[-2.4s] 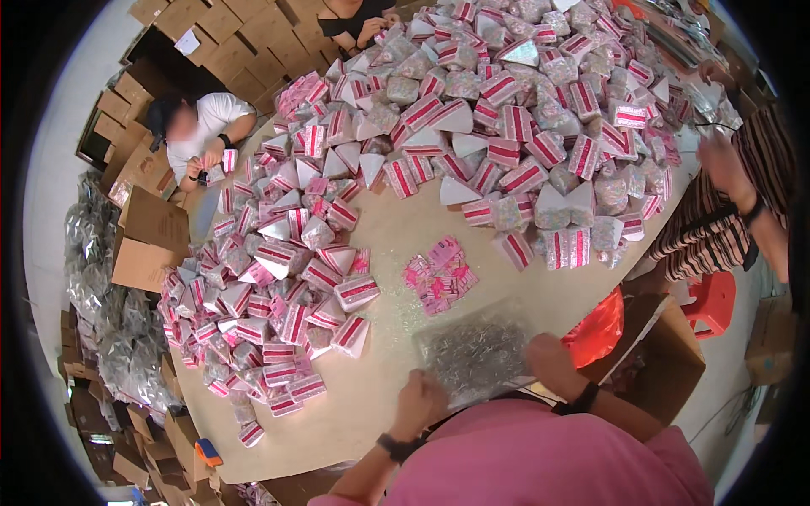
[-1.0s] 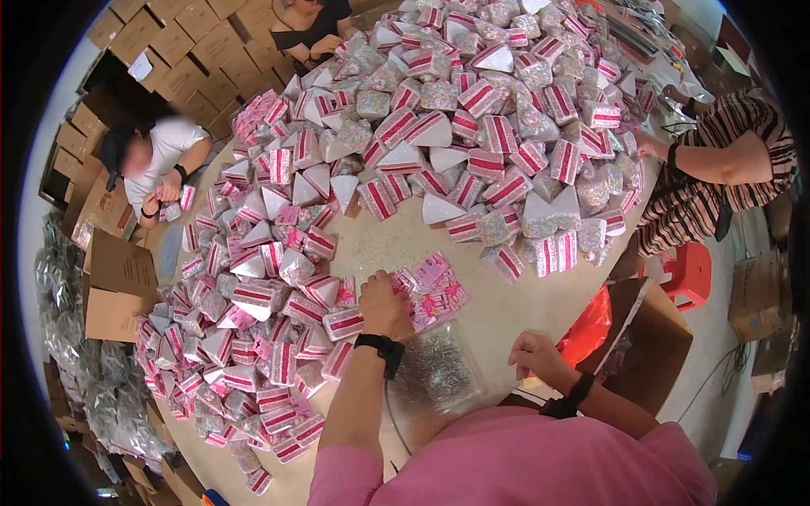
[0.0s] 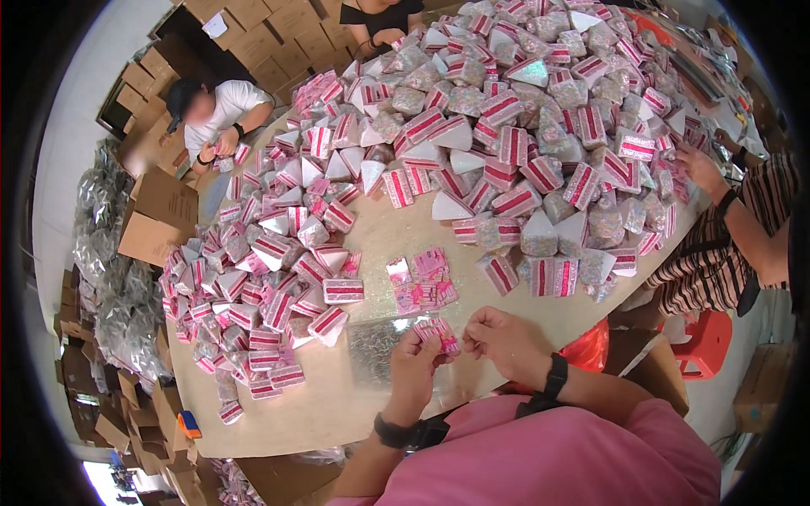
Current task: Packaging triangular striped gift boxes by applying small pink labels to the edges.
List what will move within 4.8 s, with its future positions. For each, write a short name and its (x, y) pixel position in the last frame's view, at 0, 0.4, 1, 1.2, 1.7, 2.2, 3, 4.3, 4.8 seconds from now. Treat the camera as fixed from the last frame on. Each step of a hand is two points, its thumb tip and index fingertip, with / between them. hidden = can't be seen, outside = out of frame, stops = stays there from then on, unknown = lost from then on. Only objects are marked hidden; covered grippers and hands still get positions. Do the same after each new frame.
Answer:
pink label tag: (439, 335) (475, 356) (463, 370) (462, 369) (457, 368) hidden hidden hidden (564, 365)
left hand: (434, 333)/(441, 328) (461, 353)/(468, 346) (454, 369)/(455, 361) (464, 396)/(463, 389) (471, 408)/(470, 390) (475, 368)/(469, 362) (479, 356)/(481, 322) (505, 297)/(494, 296) (555, 335)/(562, 283)
right hand: (470, 325)/(468, 329) (485, 320)/(482, 324) (509, 317)/(507, 322) (500, 340)/(501, 344) (468, 357)/(472, 359) (474, 351)/(475, 355) (473, 344)/(473, 353) (526, 333)/(522, 329) (553, 321)/(542, 317)

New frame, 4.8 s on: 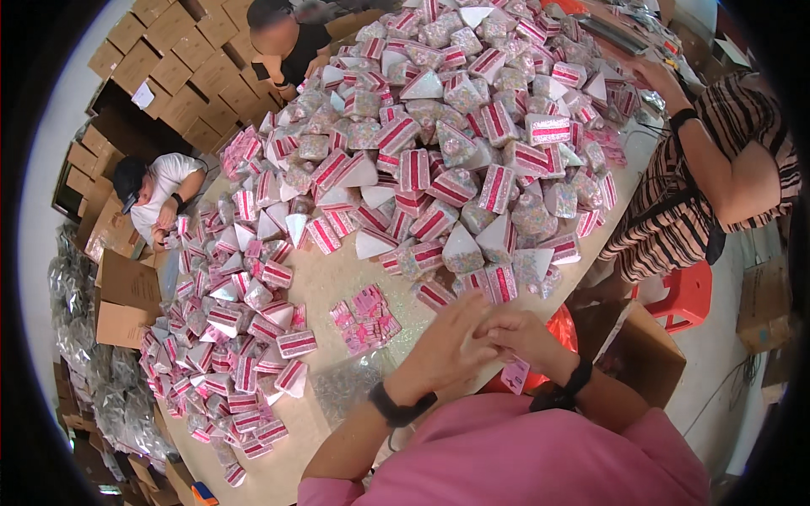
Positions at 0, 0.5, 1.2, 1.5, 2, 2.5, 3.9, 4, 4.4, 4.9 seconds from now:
left hand: (492, 350)/(486, 299) (471, 369)/(459, 356) (466, 348)/(464, 341) (469, 361)/(465, 348) (460, 357)/(455, 341) (465, 382)/(454, 346) (456, 345)/(454, 349) (439, 313)/(430, 304) (491, 348)/(485, 301) (482, 362)/(473, 351)
right hand: (491, 335)/(479, 333) (465, 352)/(455, 340) (470, 351)/(469, 345) (465, 365)/(465, 355) (461, 354)/(460, 348) (456, 367)/(449, 372) (473, 353)/(469, 349) (480, 344)/(475, 340) (493, 328)/(487, 332) (480, 341)/(478, 337)

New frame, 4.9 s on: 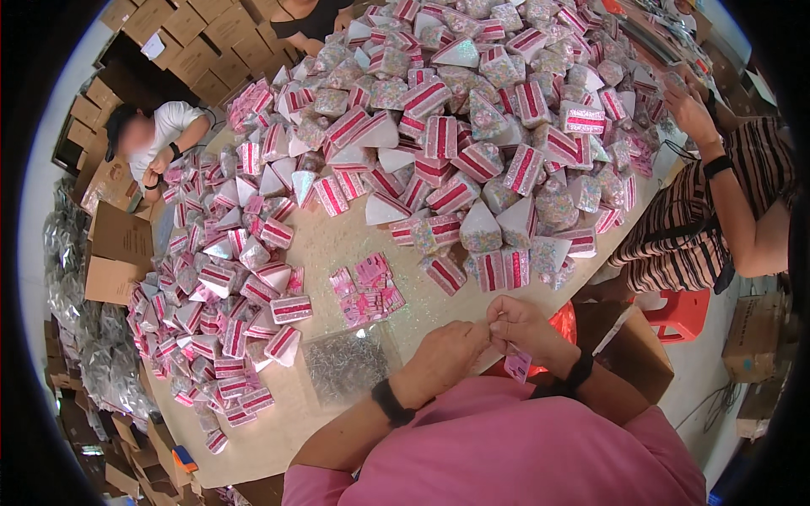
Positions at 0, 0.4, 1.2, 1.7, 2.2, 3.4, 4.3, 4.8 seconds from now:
triangular pink-striped glitter box: (435, 233) (435, 233) (416, 253) (407, 303) (410, 308) (404, 307) (419, 313) (414, 310)
left hand: (490, 350)/(482, 337) (481, 331)/(480, 343) (422, 277)/(401, 257) (413, 328)/(405, 297) (418, 335)/(404, 302) (426, 334)/(387, 301) (423, 338)/(407, 299) (423, 335)/(399, 297)
right hand: (491, 327)/(489, 323) (488, 338)/(488, 333) (497, 313)/(492, 307) (444, 328)/(436, 315) (452, 332)/(442, 323) (452, 328)/(447, 319) (450, 317)/(441, 316) (446, 329)/(444, 325)

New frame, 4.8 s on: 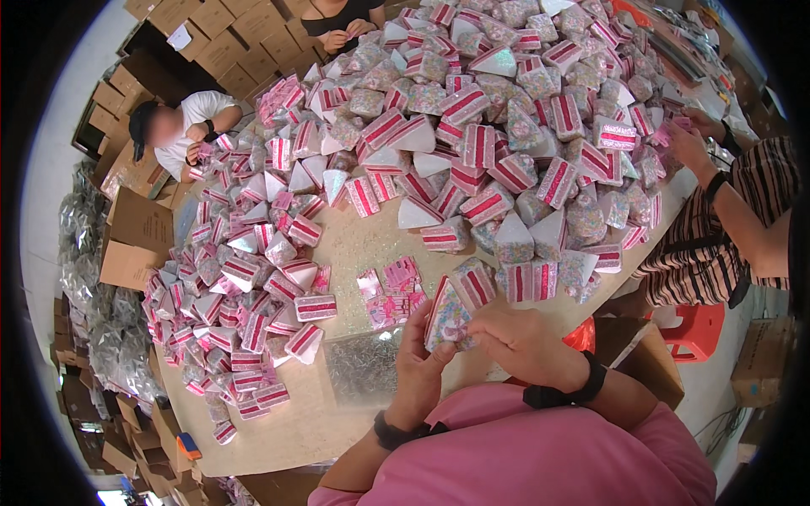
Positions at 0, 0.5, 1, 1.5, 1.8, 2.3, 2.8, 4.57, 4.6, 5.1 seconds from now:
pile of pink labels: (390, 292) (390, 292) (390, 292) (390, 292) (390, 292) (390, 292) (390, 292) (390, 282) (393, 280) (425, 313)
left hand: (454, 342)/(430, 303) (457, 344)/(428, 303) (460, 345)/(431, 305) (458, 346)/(429, 306) (458, 347)/(422, 306) (456, 346)/(414, 306) (455, 345)/(415, 307) (336, 418)/(343, 417) (336, 417)/(343, 417) (360, 392)/(362, 390)
right hand: (479, 337)/(477, 333) (481, 340)/(474, 333) (481, 340)/(476, 334) (478, 342)/(477, 339) (479, 342)/(478, 337) (475, 341)/(480, 339) (470, 334)/(469, 323) (383, 321)/(370, 297) (387, 320)/(373, 295) (432, 312)/(421, 298)

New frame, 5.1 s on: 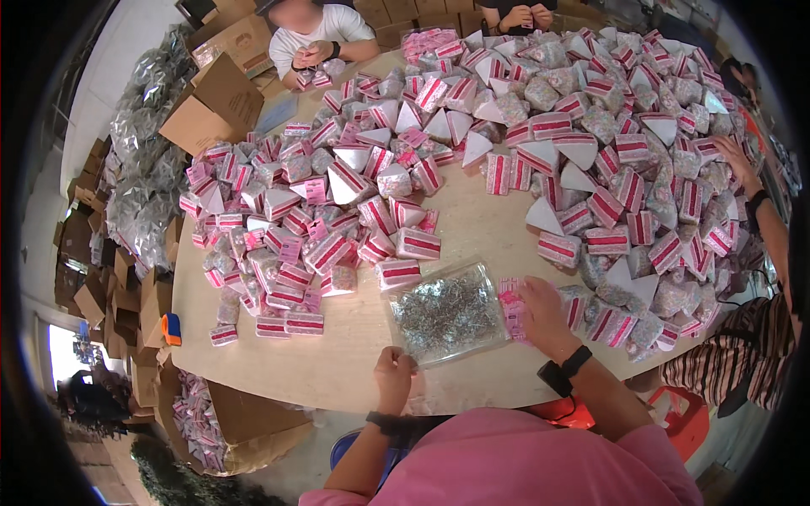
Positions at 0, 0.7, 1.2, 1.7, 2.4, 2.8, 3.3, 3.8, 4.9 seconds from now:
pile of pink labels: (516, 309) (535, 306) stops
left hand: (404, 356)/(405, 355) (413, 351)/(408, 343) (414, 352)/(409, 346) (407, 369)/(395, 360) (419, 373)/(411, 360) (474, 358)/(474, 347) (519, 316)/(513, 314) (517, 314)/(512, 313) (527, 306)/(532, 286)
right hand: (519, 311)/(516, 294) (459, 315)/(458, 311) (452, 305)/(455, 303) (454, 301)/(457, 302) (475, 307)/(471, 306) (541, 307)/(539, 305) (579, 341)/(575, 340) (570, 349)/(568, 347) (565, 344)/(566, 343)

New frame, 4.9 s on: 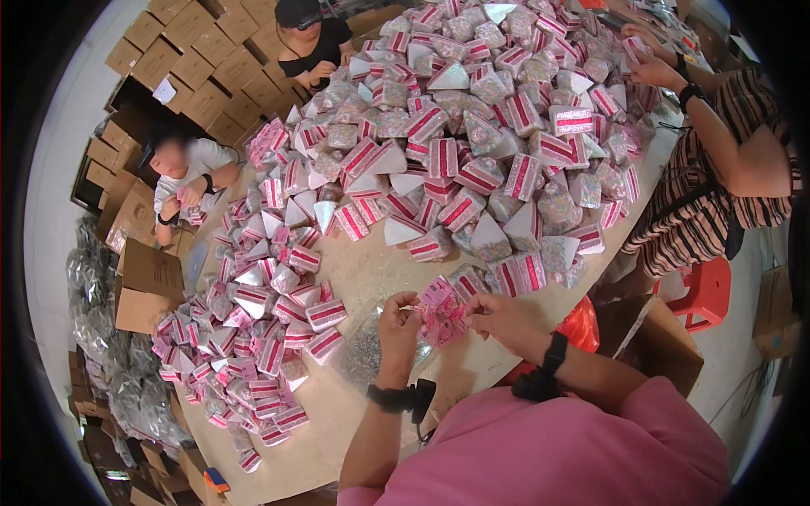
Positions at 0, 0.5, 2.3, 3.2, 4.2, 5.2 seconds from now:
pink label tag: (423, 307) (441, 324) (472, 371) hidden hidden hidden
triangular pink-striped glitter box: (470, 286) (470, 286) (470, 286) (470, 286) (459, 313) (461, 308)
left hand: (419, 313)/(414, 295) (433, 329)/(438, 312) (443, 360)/(437, 360) (465, 296)/(450, 296) (450, 335)/(440, 303) (463, 333)/(433, 298)
right hand: (469, 323)/(470, 320) (454, 314)/(455, 313) (446, 357)/(444, 358) (508, 326)/(508, 322) (487, 330)/(479, 322) (489, 322)/(482, 316)

